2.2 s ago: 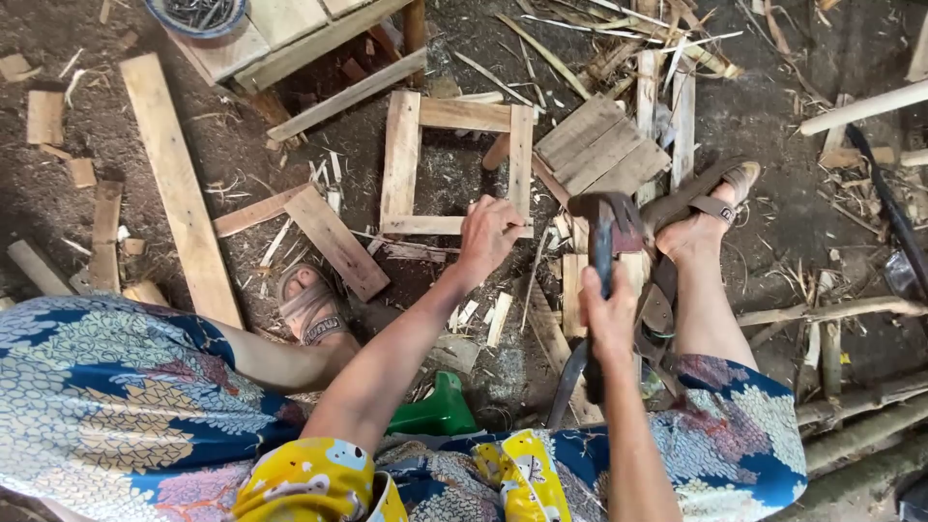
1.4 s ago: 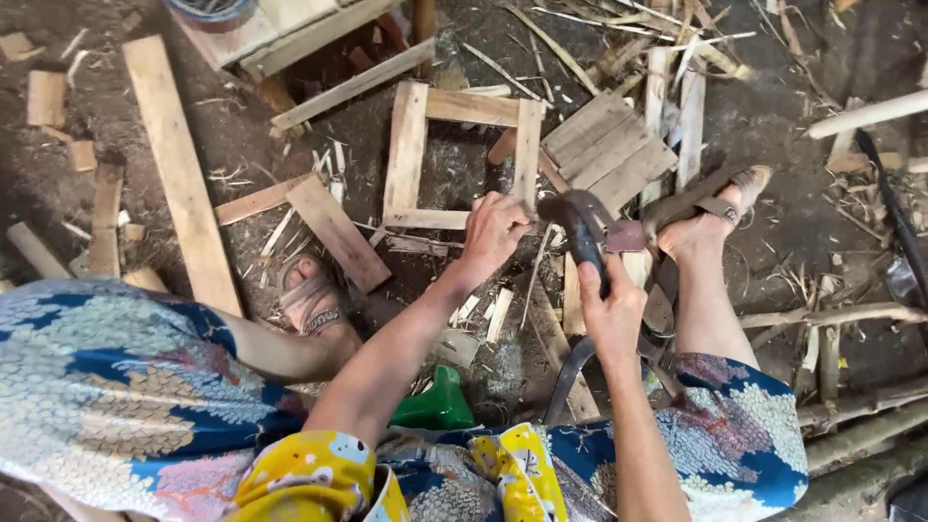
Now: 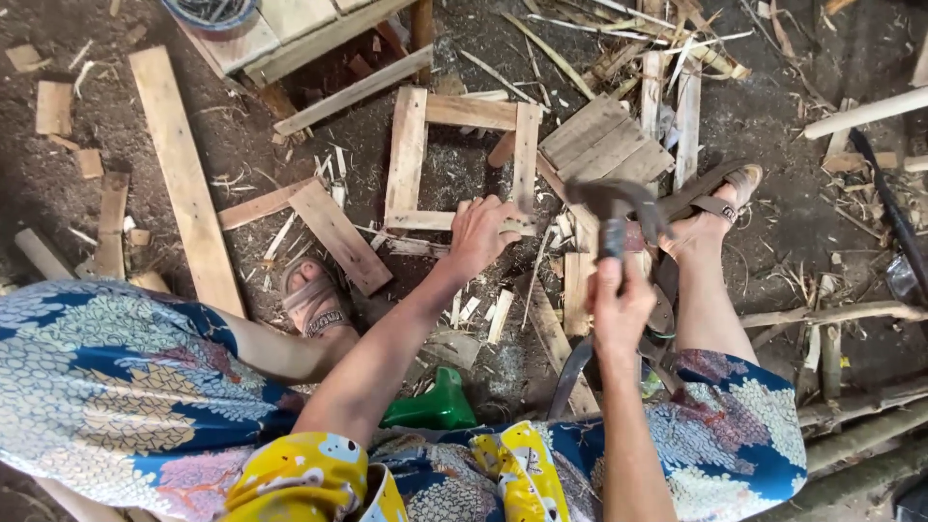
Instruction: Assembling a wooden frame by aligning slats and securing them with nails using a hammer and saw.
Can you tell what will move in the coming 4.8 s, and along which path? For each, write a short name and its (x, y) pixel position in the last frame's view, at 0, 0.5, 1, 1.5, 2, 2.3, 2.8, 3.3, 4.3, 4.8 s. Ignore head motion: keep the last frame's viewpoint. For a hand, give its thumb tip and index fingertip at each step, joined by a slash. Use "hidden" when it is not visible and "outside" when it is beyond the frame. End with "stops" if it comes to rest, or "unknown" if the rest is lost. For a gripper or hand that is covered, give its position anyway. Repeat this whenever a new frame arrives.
claw hammer: (612, 246) (612, 250) (619, 252) (571, 254) (562, 252) (591, 273) (566, 303) (583, 270) stops
square wooden frame with legs: (463, 162) (463, 162) (463, 162) (463, 162) (463, 162) (463, 162) (461, 153) (460, 158) (469, 179) (466, 200)
left hand: (519, 239)/(516, 221) (518, 240)/(515, 220) (518, 237)/(515, 219) (516, 236)/(514, 218) (513, 232)/(513, 220) (507, 238)/(514, 222) (415, 157)/(379, 118) (409, 166)/(404, 165) (420, 98)/(418, 93) (418, 123)/(420, 115)
right hand: (609, 256)/(593, 270) (600, 264)/(593, 289) (602, 265)/(593, 281) (563, 265)/(567, 269) (556, 267)/(562, 271) (585, 262)/(587, 270) (582, 228)/(605, 222) (514, 200)/(525, 188) (522, 223)/(532, 208) (554, 161)/(523, 168)

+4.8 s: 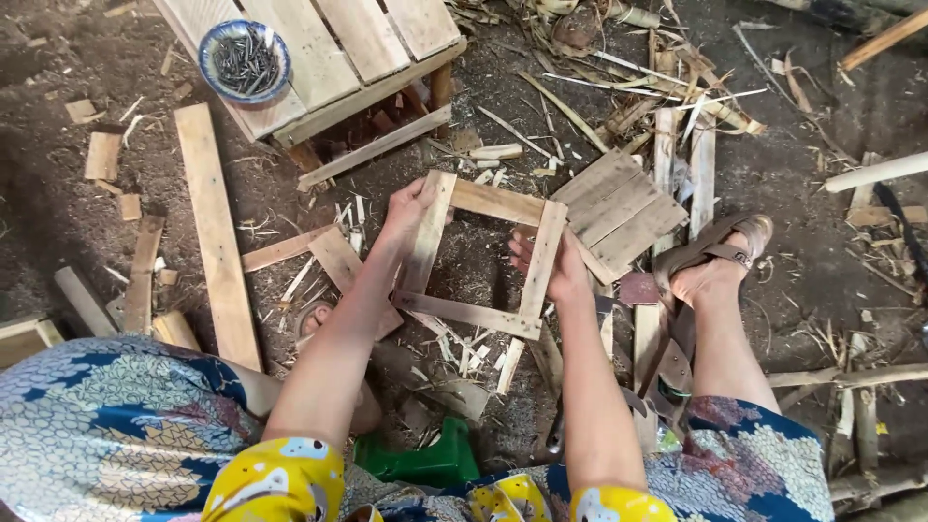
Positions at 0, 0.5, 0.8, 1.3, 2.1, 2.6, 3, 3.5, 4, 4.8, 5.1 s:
square wooden frame with legs: (480, 254) (480, 249) (475, 229) (478, 227) (482, 223) stops
short wide wooden plank: (345, 268) (345, 268) (345, 268) (345, 268) (345, 268) (345, 268) (345, 268) (345, 268) (345, 268) (355, 249) (351, 205)
left hand: (433, 186)/(435, 178) (426, 184)/(430, 176) (407, 175)/(411, 171) (375, 253)/(411, 240) (414, 305)/(411, 277) (439, 293)/(423, 273) (378, 251)/(410, 246) (429, 259)/(424, 239) (424, 263)/(423, 247) (359, 283)/(348, 274) (352, 251)/(333, 233)
right hand: (565, 218)/(535, 224) (540, 216)/(532, 214) (566, 238)/(534, 235) (544, 256)/(531, 258) (547, 258)/(532, 259) (548, 255)/(529, 253) (561, 256)/(548, 252) (546, 258)/(544, 245) (550, 259)/(547, 249) (581, 267)/(574, 265) (605, 278)/(601, 270)

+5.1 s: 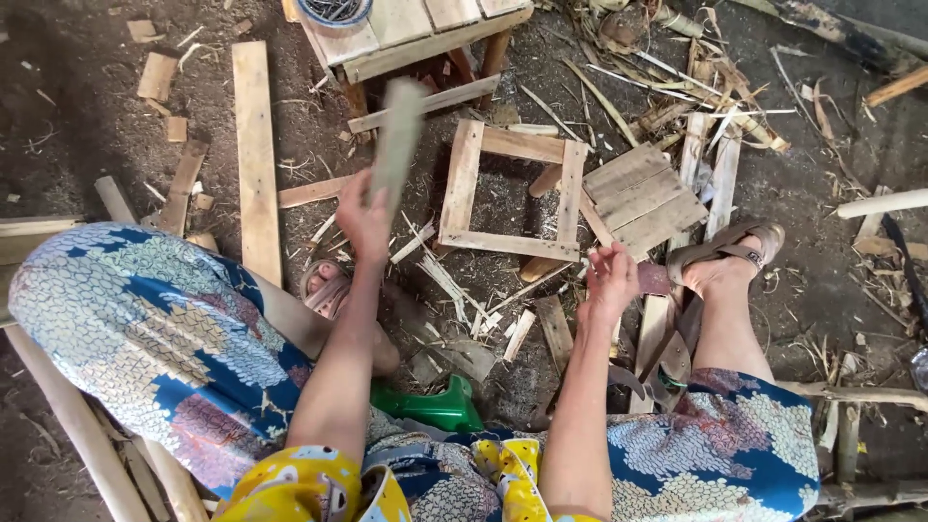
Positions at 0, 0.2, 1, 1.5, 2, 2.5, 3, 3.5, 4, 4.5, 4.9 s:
claw hammer: (605, 317) (605, 317) (605, 317) (605, 317) (605, 317) (605, 317) (605, 317) (605, 317) (605, 317) (605, 317) (586, 306)
short wide wooden plank: (394, 145) (529, 223) (506, 273) (505, 265) (521, 292) (498, 303) (425, 238) (314, 230) (267, 224) (277, 219) (295, 226)
left hand: (386, 193)/(372, 171) (479, 227)/(492, 209) (446, 271)/(428, 241) (441, 264)/(432, 243) (480, 284)/(480, 284) (513, 272)/(527, 269) (393, 185)/(431, 177) (247, 176)/(314, 171) (204, 183)/(229, 152) (219, 184)/(247, 156) (250, 187)/(264, 159)
right hand: (623, 252)/(620, 245) (651, 255)/(631, 230) (558, 275)/(575, 271) (562, 274)/(574, 262) (583, 277)/(591, 273) (593, 274)/(588, 262) (603, 313)/(603, 316) (569, 312)/(569, 312) (463, 360)/(462, 349) (621, 335)/(619, 343) (572, 318)/(575, 328)

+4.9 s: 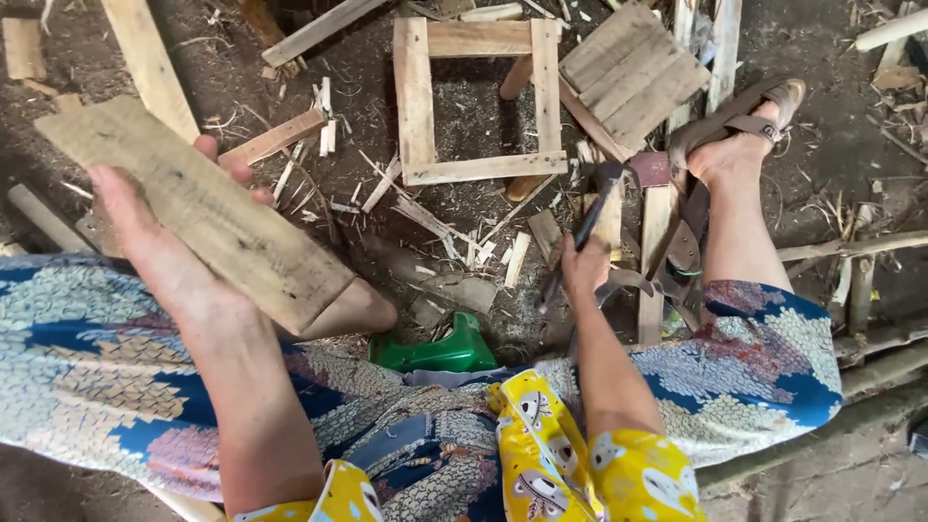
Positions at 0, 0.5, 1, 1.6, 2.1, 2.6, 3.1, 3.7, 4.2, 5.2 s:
short wide wooden plank: (196, 215) (239, 205) (287, 210) (287, 207) (296, 208) (319, 205) (334, 208) (415, 208) (407, 247) (398, 241)
hand saw with green handle: (684, 246) hidden hidden hidden (724, 223) (751, 214) stops
left hand: (100, 181)/(140, 132) (158, 168)/(187, 128) (222, 163)/(248, 131) (221, 154)/(262, 128) (237, 152)/(271, 127) (269, 147)/(312, 130) (285, 145)/(327, 133) (383, 145)/(456, 139) (363, 151)/(467, 152) (357, 151)/(439, 137)
right hand: (577, 237)/(582, 247) (717, 199)/(734, 191) (708, 327)/(704, 329) (682, 283)/(688, 286) (684, 287)/(693, 292) (699, 315)/(708, 308) (678, 331)/(695, 306) (717, 398)/(732, 381) (666, 351)/(673, 343) (682, 341)/(691, 313)

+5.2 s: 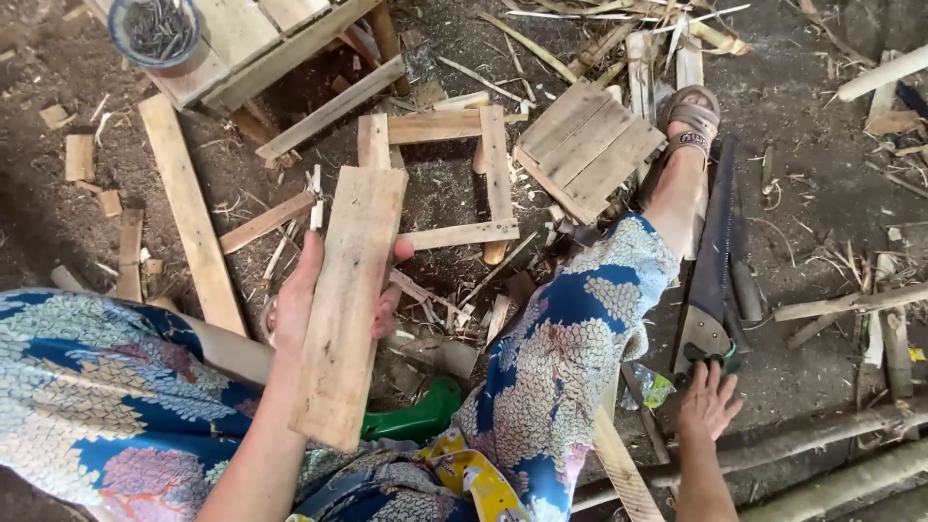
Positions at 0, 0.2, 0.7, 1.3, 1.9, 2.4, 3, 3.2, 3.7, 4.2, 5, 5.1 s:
short wide wooden plank: (349, 306) (348, 308) (356, 297) (336, 298) (353, 322) (337, 309) (323, 319) (326, 317) (356, 326) (366, 336) (371, 408) (363, 417)
long flat metal file: (644, 410) (644, 410) (644, 410) (747, 373) outside outside hidden outside outside (21, 417) (144, 487) (145, 497)
hand saw with green handle: (710, 268) (716, 279) (602, 352) stops
left hand: (310, 234)/(385, 217) (310, 233)/(383, 216) (314, 231)/(382, 211) (290, 244)/(378, 228) (328, 306)/(373, 230) (312, 298)/(347, 218) (314, 308)/(336, 222) (322, 312)/(356, 225) (354, 309)/(367, 229) (372, 317)/(395, 244) (320, 335)/(414, 344) (321, 340)/(412, 361)
right hand: (696, 395)/(701, 365) (713, 402)/(709, 371) (660, 393)/(673, 379) (772, 384)/(768, 383) (539, 396)/(518, 412) (482, 380)/(472, 407) (470, 395)/(469, 424) (504, 395)/(509, 430) (491, 395)/(484, 424) (558, 403)/(558, 437) (477, 277)/(474, 271) (467, 284)/(469, 281)

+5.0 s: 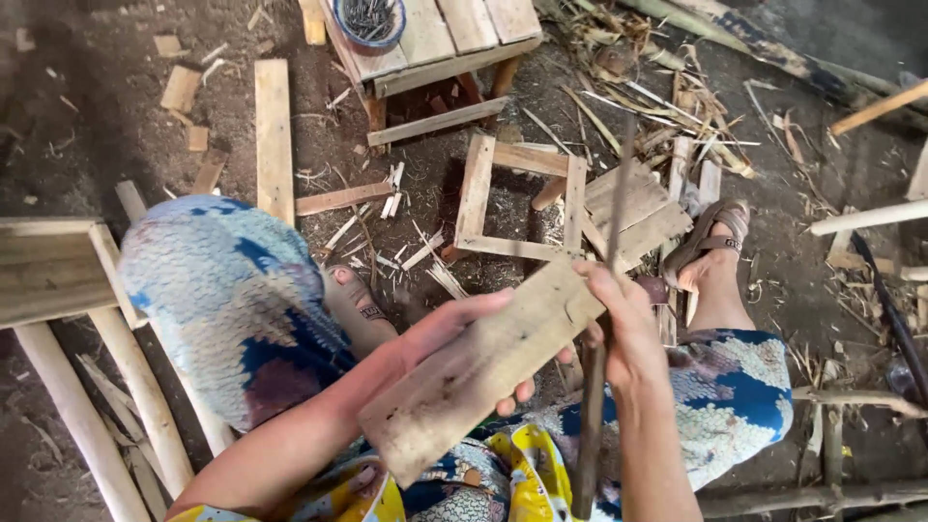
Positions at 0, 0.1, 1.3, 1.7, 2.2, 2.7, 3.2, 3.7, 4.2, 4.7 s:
short wide wooden plank: (486, 367) (471, 376) (448, 206) (459, 202) (453, 193) (451, 204) (487, 206) (501, 262) (446, 186) (448, 192)
long flat metal file: (603, 312) (592, 304) (500, 293) (495, 295) (499, 258) (558, 242) (527, 309) (522, 279) (542, 205) (538, 233)
left hand: (503, 283)/(563, 312) (496, 289)/(556, 327) (459, 195)/(436, 141) (466, 195)/(447, 141) (460, 187)/(432, 128) (443, 179)/(446, 144) (513, 160)/(424, 88) (497, 155)/(468, 153) (382, 146)/(325, 149) (402, 153)/(349, 150)
right hand: (597, 275)/(579, 273) (582, 280)/(571, 281) (625, 291)/(618, 310) (506, 319)/(508, 312) (509, 295)/(507, 292) (522, 268)/(527, 257) (520, 285)/(513, 282) (507, 276)/(501, 285) (551, 216)/(553, 198) (583, 184)/(574, 166)

